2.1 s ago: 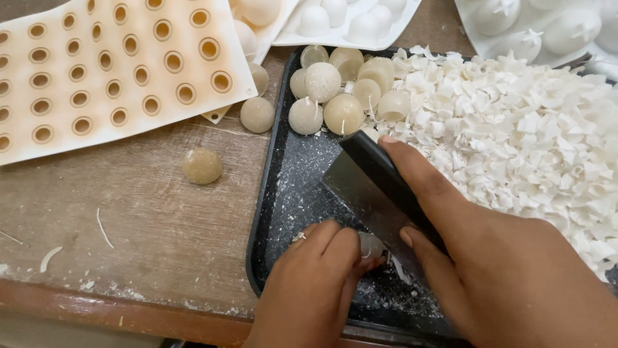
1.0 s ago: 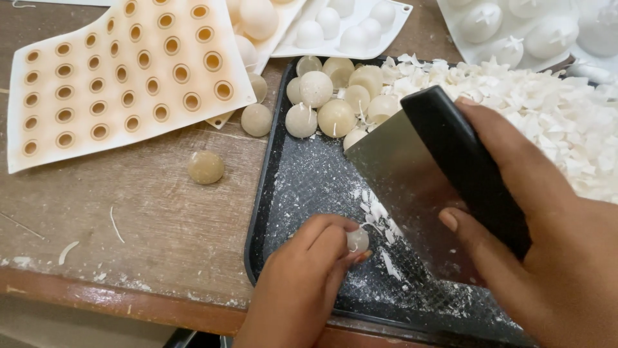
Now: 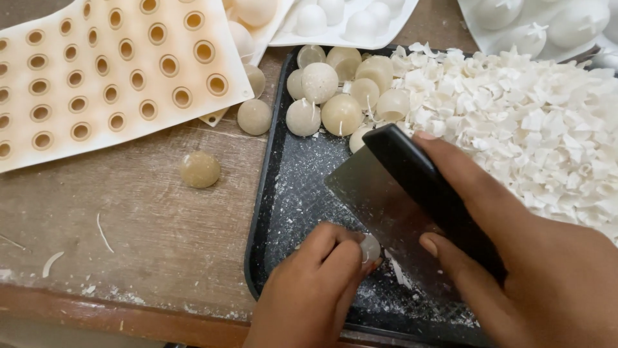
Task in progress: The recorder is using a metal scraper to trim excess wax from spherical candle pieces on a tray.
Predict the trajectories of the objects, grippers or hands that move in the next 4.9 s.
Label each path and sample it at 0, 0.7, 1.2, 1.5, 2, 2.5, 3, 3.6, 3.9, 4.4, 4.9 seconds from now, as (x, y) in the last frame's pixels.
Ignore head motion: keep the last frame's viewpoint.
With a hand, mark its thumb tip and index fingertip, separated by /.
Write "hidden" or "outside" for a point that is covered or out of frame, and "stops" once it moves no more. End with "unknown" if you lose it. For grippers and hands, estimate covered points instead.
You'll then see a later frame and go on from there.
metal bench scraper with black handle: (410, 208) (402, 212) (386, 211) (377, 206) (412, 189) (455, 176) (447, 185) (443, 202) (427, 195) (406, 206) (421, 215)
left hand: (371, 268)/(354, 262) (367, 269)/(358, 260) (366, 270)/(359, 261) (363, 270)/(364, 257) (374, 273)/(367, 260) (377, 261)/(353, 255) (388, 270)/(365, 263) (370, 262)/(349, 258) (379, 263)/(359, 257) (368, 262)/(352, 256) (370, 264)/(360, 254)
right hand: (426, 244)/(439, 145) (428, 256)/(428, 159) (416, 255)/(406, 164) (407, 258)/(397, 167) (424, 220)/(441, 117) (464, 211)/(500, 97) (460, 221)/(489, 105) (449, 240)/(470, 125) (439, 229)/(452, 122) (429, 248)/(438, 149) (438, 250)/(447, 156)

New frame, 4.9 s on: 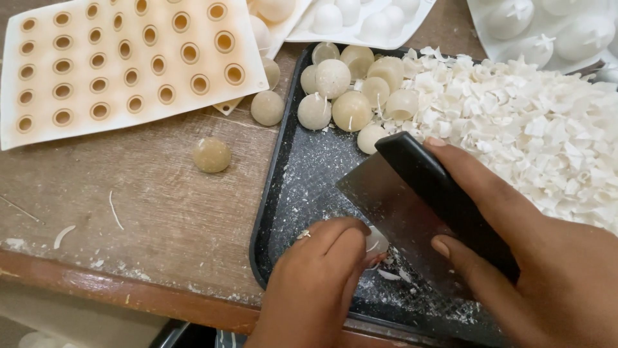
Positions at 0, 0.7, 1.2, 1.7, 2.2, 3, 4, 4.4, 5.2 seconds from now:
metal bench scraper with black handle: (423, 211) (415, 214) (402, 217) (370, 202) (441, 198) (434, 221) (414, 213) (394, 207) (482, 218)
small translucent wax candle ball with wick: (376, 244) (374, 243) (376, 245) (375, 244) (375, 251) (377, 248) (380, 246) (379, 249) (386, 256)
left hand: (370, 256)/(362, 245) (373, 258)/(351, 251) (361, 258)/(359, 246) (367, 259)/(362, 247) (377, 265)/(354, 261) (379, 262)/(350, 263) (358, 260)/(352, 254) (357, 262)/(353, 257) (389, 269)/(360, 266)
right hand: (438, 247)/(453, 154) (434, 250)/(438, 161) (430, 260)/(429, 173) (416, 261)/(403, 176) (460, 231)/(495, 129) (450, 260)/(481, 160) (439, 261)/(449, 160) (417, 253)/(423, 164) (489, 249)/(547, 150)

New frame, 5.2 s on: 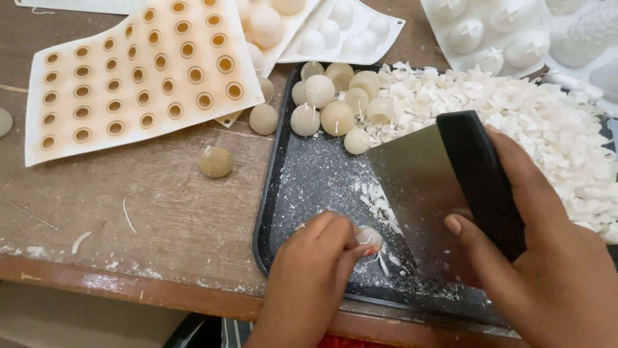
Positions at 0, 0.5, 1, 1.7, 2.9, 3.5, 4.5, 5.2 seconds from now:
metal bench scraper with black handle: (446, 196) (425, 212) (417, 207) (407, 206) (411, 200) (418, 199) (396, 208) (382, 209)
left hand: (371, 250)/(344, 249) (365, 248)/(345, 249) (359, 246)/(347, 244) (362, 245)/(345, 245) (371, 255)/(351, 255) stops
right hand: (455, 223)/(491, 133) (440, 245)/(466, 156) (433, 240)/(457, 154) (426, 239)/(435, 152) (425, 241)/(459, 155) (429, 232)/(457, 144) (426, 251)/(427, 167) (415, 255)/(408, 186)

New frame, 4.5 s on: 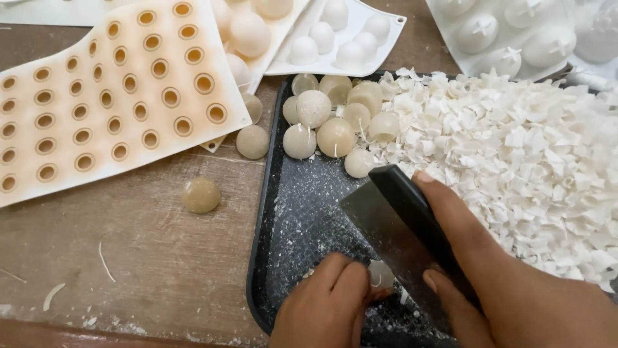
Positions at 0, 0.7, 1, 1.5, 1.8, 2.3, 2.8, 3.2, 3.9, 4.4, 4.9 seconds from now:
metal bench scraper with black handle: (404, 237) (389, 236) (380, 226) (470, 214) (504, 215) (519, 213) (542, 222) (528, 221) (519, 229) (440, 240) (442, 248)
small translucent wax candle ball with wick: (380, 276) (378, 273) (380, 270) (376, 271) (379, 272) (379, 272) (391, 267) (386, 264) (380, 266) stops
left hand: (377, 295)/(357, 292) (377, 290)/(360, 292) (374, 291)/(366, 286) (371, 285)/(356, 280) (375, 288)/(357, 278) (361, 288)/(353, 281) (372, 291)/(374, 279) (381, 277)/(369, 269) (372, 267)/(354, 278) (374, 266)/(359, 272) (372, 265)/(359, 274)
right hand: (438, 286)/(435, 192) (426, 287)/(416, 211) (415, 277)/(405, 199) (478, 240)/(520, 142) (512, 243)/(576, 155) (513, 251)/(529, 235) (532, 245)/(590, 172) (523, 250)/(572, 192) (516, 257)/(587, 174) (457, 278)/(489, 193) (456, 272)/(494, 185)

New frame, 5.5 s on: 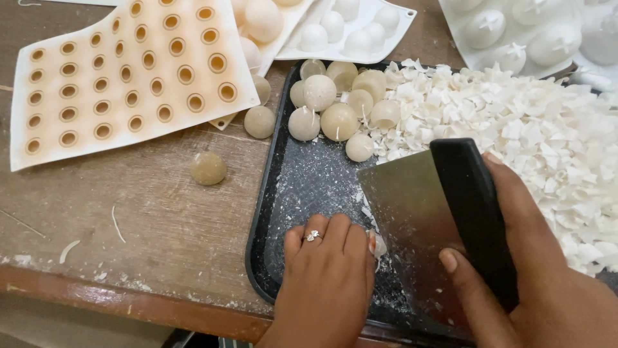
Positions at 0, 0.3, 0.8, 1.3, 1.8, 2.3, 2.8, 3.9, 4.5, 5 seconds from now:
metal bench scraper with black handle: (439, 224) (434, 226) (427, 221) (408, 211) (419, 217) (485, 229) (476, 224) (488, 232) (503, 231) (486, 243)
small translucent wax candle ball with wick: (379, 246) (379, 246) (381, 247) (379, 246) (384, 254) (387, 257) stops
left hand: (372, 246)/(361, 249) (372, 249)/(361, 248) (374, 248)/(361, 251) (370, 246)/(359, 253) (375, 253)/(363, 260) (378, 259)/(365, 268) (378, 256)/(367, 263) (377, 266)/(367, 271) stops
right hand: (454, 260)/(497, 162) (449, 260)/(488, 164) (448, 257)/(484, 160) (431, 247)/(455, 154) (439, 251)/(460, 157) (514, 242)/(566, 168) (499, 239)/(505, 192) (509, 257)/(520, 204) (531, 254)/(562, 201) (499, 240)/(497, 202)

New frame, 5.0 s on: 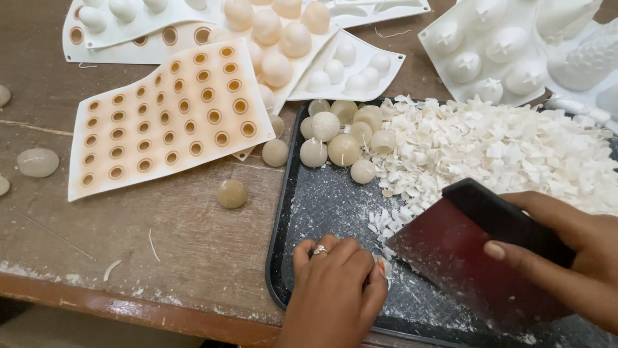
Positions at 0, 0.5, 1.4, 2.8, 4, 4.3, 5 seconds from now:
metal bench scraper with black handle: (478, 251) (469, 219) (443, 208) outside (524, 219) (513, 218) (435, 246)
right hand: (489, 247)/(485, 212) (487, 225)/(490, 183) (457, 206)/(487, 188) outside (531, 226)/(577, 188) (526, 233)/(557, 194) (447, 251)/(471, 160)

